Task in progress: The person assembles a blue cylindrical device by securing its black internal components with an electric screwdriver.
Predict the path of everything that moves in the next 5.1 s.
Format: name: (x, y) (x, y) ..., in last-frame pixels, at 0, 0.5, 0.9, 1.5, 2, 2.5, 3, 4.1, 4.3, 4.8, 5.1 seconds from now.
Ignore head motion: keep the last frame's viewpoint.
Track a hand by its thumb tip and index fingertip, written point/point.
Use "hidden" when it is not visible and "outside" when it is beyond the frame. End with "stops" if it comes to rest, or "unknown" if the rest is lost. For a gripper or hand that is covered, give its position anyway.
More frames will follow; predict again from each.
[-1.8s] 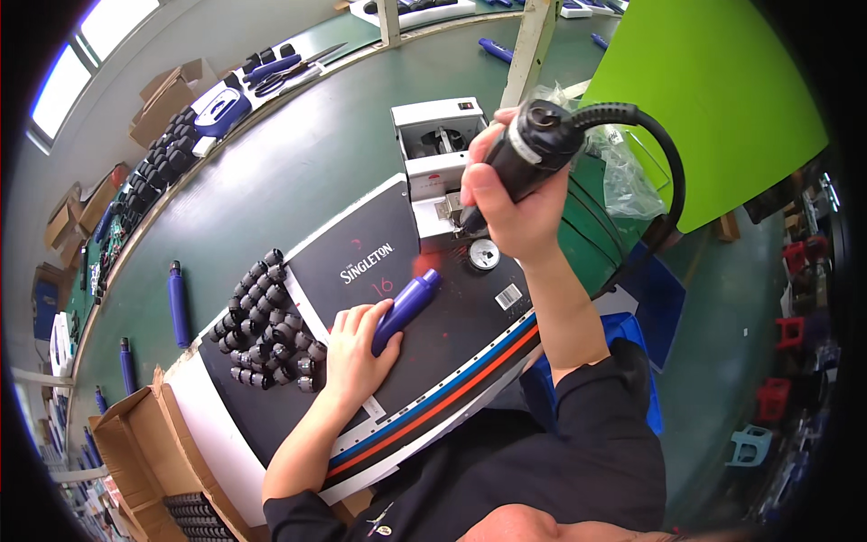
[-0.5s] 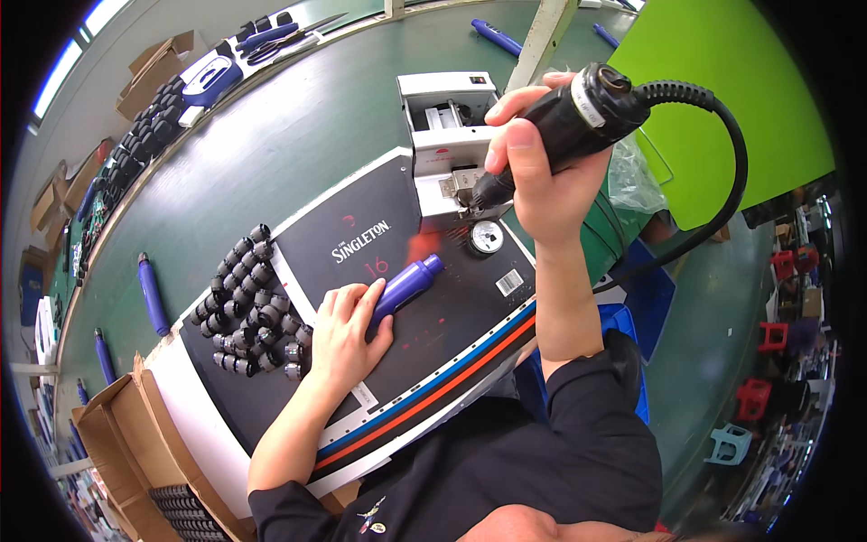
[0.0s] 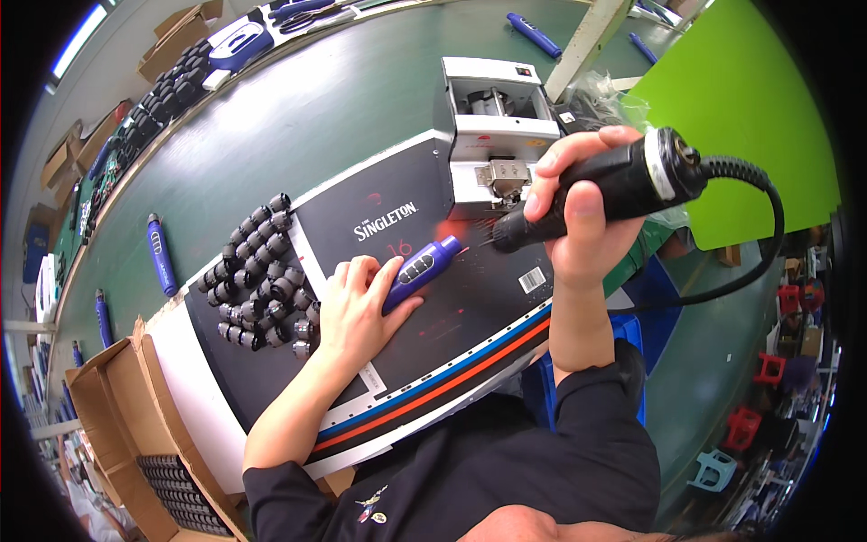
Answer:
black electric screwdriver: (603, 187) (592, 213) (566, 221) (525, 205) (578, 222) (554, 225) stops
blue cylindrical device: (417, 274) (419, 275) (413, 271) (410, 275) (272, 235) (280, 174) (343, 287) (352, 309) (349, 316) (355, 323) (357, 321)
black round cap component: hidden hidden hidden hidden hidden (298, 208) (412, 258) (411, 287) (407, 295) (406, 305) (405, 302)
left hand: (411, 300)/(399, 255) (415, 302)/(403, 260) (405, 292)/(400, 257) (408, 292)/(400, 254) (297, 238)/(275, 216) (313, 199)/(296, 182) (348, 288)/(363, 278) (358, 328)/(352, 289) (375, 329)/(352, 295) (379, 339)/(357, 305) (388, 338)/(362, 299)
right hand: (572, 188)/(606, 124) (573, 222)/(603, 127) (532, 241)/(577, 143) (463, 233)/(502, 162) (589, 188)/(591, 178) (552, 208)/(555, 193) (423, 276)/(403, 224) (426, 303)/(418, 269) (421, 310)/(412, 277) stops

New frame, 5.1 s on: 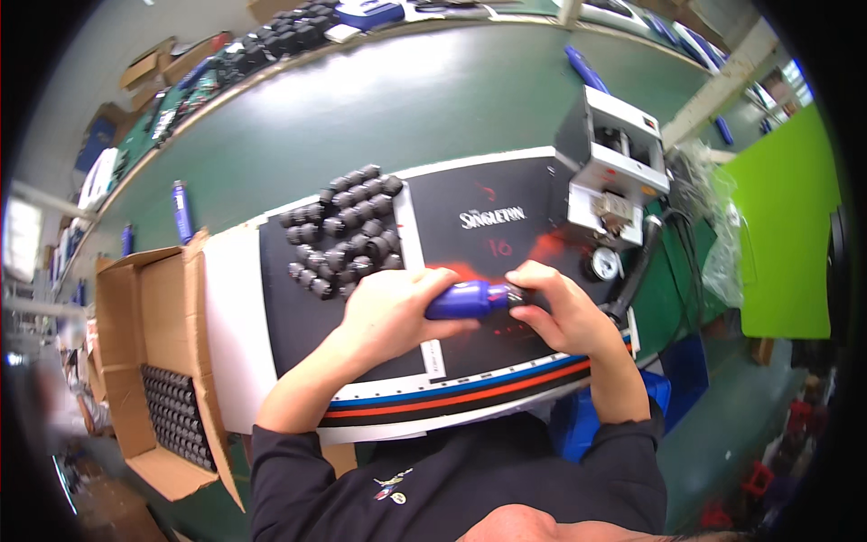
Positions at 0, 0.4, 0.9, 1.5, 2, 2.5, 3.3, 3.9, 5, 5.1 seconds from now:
black electric screwdriver: (637, 268) (637, 268) (637, 268) (637, 268) (637, 268) (637, 268) (628, 264) (761, 261) (712, 267) (711, 269)
blue cylindrical device: (450, 301) (485, 325) (499, 335) (252, 156) (266, 172) stops
blue cylindrical device: (585, 69) (585, 69) (585, 69) (585, 69) (585, 69) (553, 58) (571, 292) (562, 281) (552, 283) (549, 286)
black round cap component: (515, 295) (542, 332) (545, 347) (255, 132) (271, 133) stops
left hand: (469, 326)/(456, 282) (469, 341)/(472, 298) (487, 347)/(488, 313) (266, 173)/(247, 159) (538, 95)/(541, 66) (487, 96)/(471, 78) (505, 292)/(517, 259) (510, 300)/(536, 271) (511, 303)/(532, 279) (510, 307)/(532, 285)
right hand: (512, 315)/(512, 280) (620, 298)/(543, 256) (605, 292)/(533, 275) (648, 334)/(589, 277) (632, 349)/(605, 297) (656, 333)/(630, 283) (645, 238)/(658, 232) (775, 293)/(798, 203) (727, 293)/(732, 201) (725, 293)/(733, 201)

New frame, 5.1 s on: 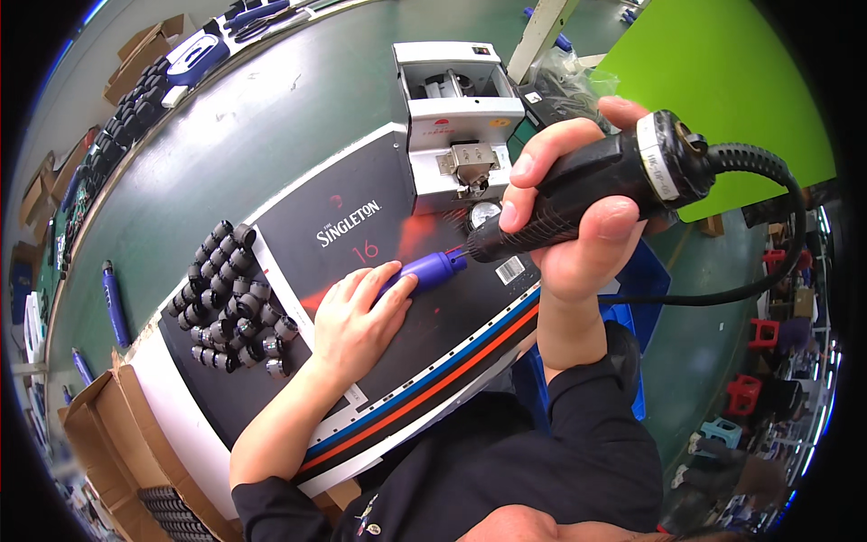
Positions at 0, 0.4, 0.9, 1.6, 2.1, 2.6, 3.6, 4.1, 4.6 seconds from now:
black electric screwdriver: (589, 186) (555, 197) (574, 197) (522, 211) stops
blue cylindrical device: (420, 274) (416, 274) (409, 286) (254, 228) (308, 321) (309, 323) (304, 334) (130, 264) (114, 291)
black round cap component: hidden hidden hidden (283, 255) (364, 289) (366, 302) (356, 309) (119, 237) (106, 251)
left hand: (403, 305)/(412, 276) (403, 306)/(414, 277) (392, 304)/(407, 266) (291, 244)/(270, 221) (352, 324)/(321, 270) (333, 334)/(317, 295) (343, 342)/(324, 301) (137, 263)/(124, 264) (390, 252)/(367, 203)
right hand: (618, 214)/(596, 86) (534, 234)/(529, 109) (668, 195)/(600, 105) (500, 186)/(520, 168) (400, 286)/(388, 244) (392, 316)/(387, 281) (389, 323)/(378, 279) (524, 191)/(526, 167) (571, 22)/(575, 22)

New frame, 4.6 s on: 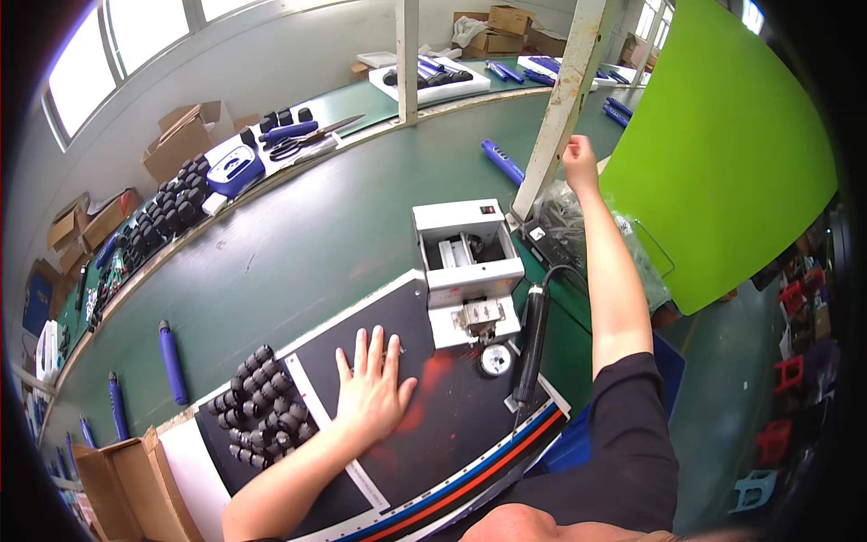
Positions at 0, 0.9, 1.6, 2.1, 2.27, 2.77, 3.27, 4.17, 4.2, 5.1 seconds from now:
black electric screwdriver: (530, 343) (530, 343) (531, 328) (619, 289) (589, 288) (551, 276) (544, 323) (575, 292) (570, 291) (535, 320)
blue cylindrical device: (504, 163) (650, 247) (432, 403) (435, 399) (435, 395) (436, 396) (436, 397) (420, 406) (419, 409) (277, 320)
left hand: (411, 383)/(391, 339) (412, 380)/(402, 344) (424, 412)/(412, 377) (425, 412)/(414, 376) (423, 411)/(414, 378) (422, 411)/(413, 378) (425, 411)/(414, 378) (413, 415)/(404, 390) (411, 416)/(401, 392) (273, 340)/(262, 322)
right hand: (567, 141)/(570, 140) (654, 291)/(649, 269) (533, 312)/(555, 284) (674, 285)/(648, 208) (591, 314)/(608, 205) (531, 275)/(547, 218) (507, 361)/(526, 282) (593, 268)/(565, 246) (589, 253)/(568, 248) (445, 358)/(444, 346)

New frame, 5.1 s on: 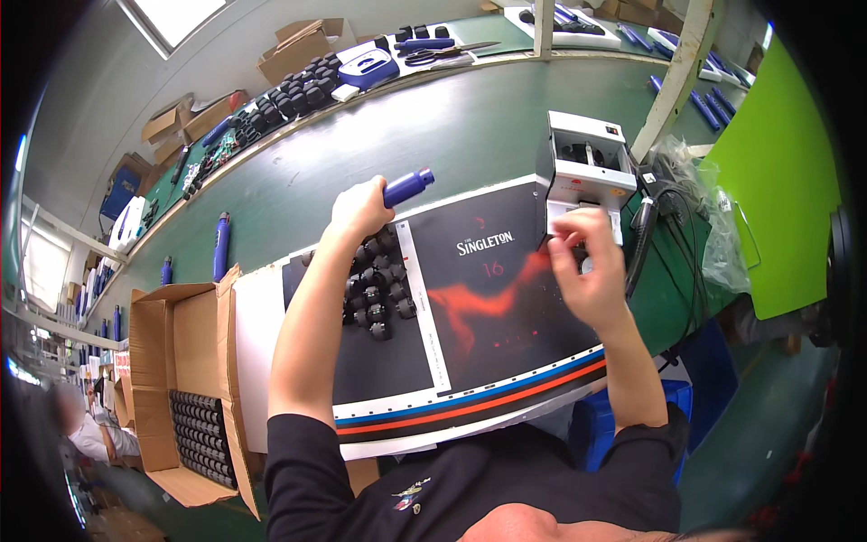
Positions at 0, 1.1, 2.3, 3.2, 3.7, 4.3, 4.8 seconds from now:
blue cylindrical device: (398, 191) (447, 267) (442, 296) (484, 342) (491, 361) (497, 362) (419, 277)
black round cap component: hidden (531, 254) (489, 284) (518, 336) (520, 356) (523, 351) (446, 238)
left hand: (387, 212)/(380, 194) (439, 292)/(436, 265) (468, 328)/(454, 289) (485, 365)/(494, 325) (489, 386)/(488, 353) (498, 390)/(491, 361) (435, 300)/(429, 253)
right hand: (556, 240)/(559, 225) (528, 276)/(524, 245) (506, 315)/(503, 283) (548, 305)/(499, 297) (524, 376)/(481, 337) (542, 356)/(493, 343) (572, 291)/(521, 260)

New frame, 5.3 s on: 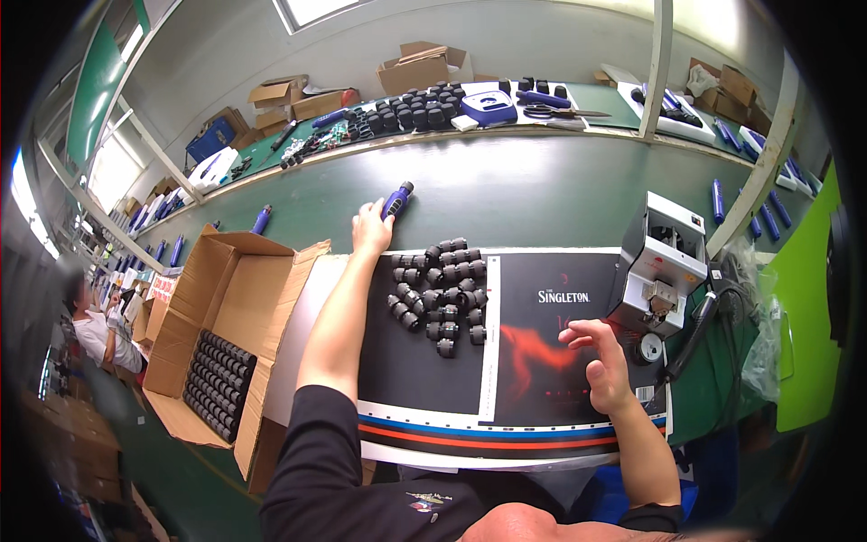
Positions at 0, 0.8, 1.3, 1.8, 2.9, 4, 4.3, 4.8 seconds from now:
black electric screwdriver: (692, 335) (692, 335) (692, 335) (692, 335) (692, 335) (733, 347) (781, 316) (741, 266)
blue cylindrical device: (393, 205) (373, 214) stops
blue cylindrical device: (718, 201) (718, 201) (718, 201) (718, 201) (689, 199) (592, 356) stops
bunch of black cap components: (404, 312) (408, 323) (460, 254) (519, 259) stops
left hand: (392, 217)/(380, 200) (424, 340)/(420, 308) (468, 261)/(455, 244) (540, 269)/(503, 244) (566, 370)/(577, 327) (586, 372)/(598, 335) stops
right hand: (593, 365)/(573, 324) (565, 379)/(558, 345) (558, 374)/(553, 347) (555, 380)/(554, 350) (686, 206)/(681, 205) (758, 328)/(739, 313) (793, 288)/(813, 258) (714, 245)/(733, 224)

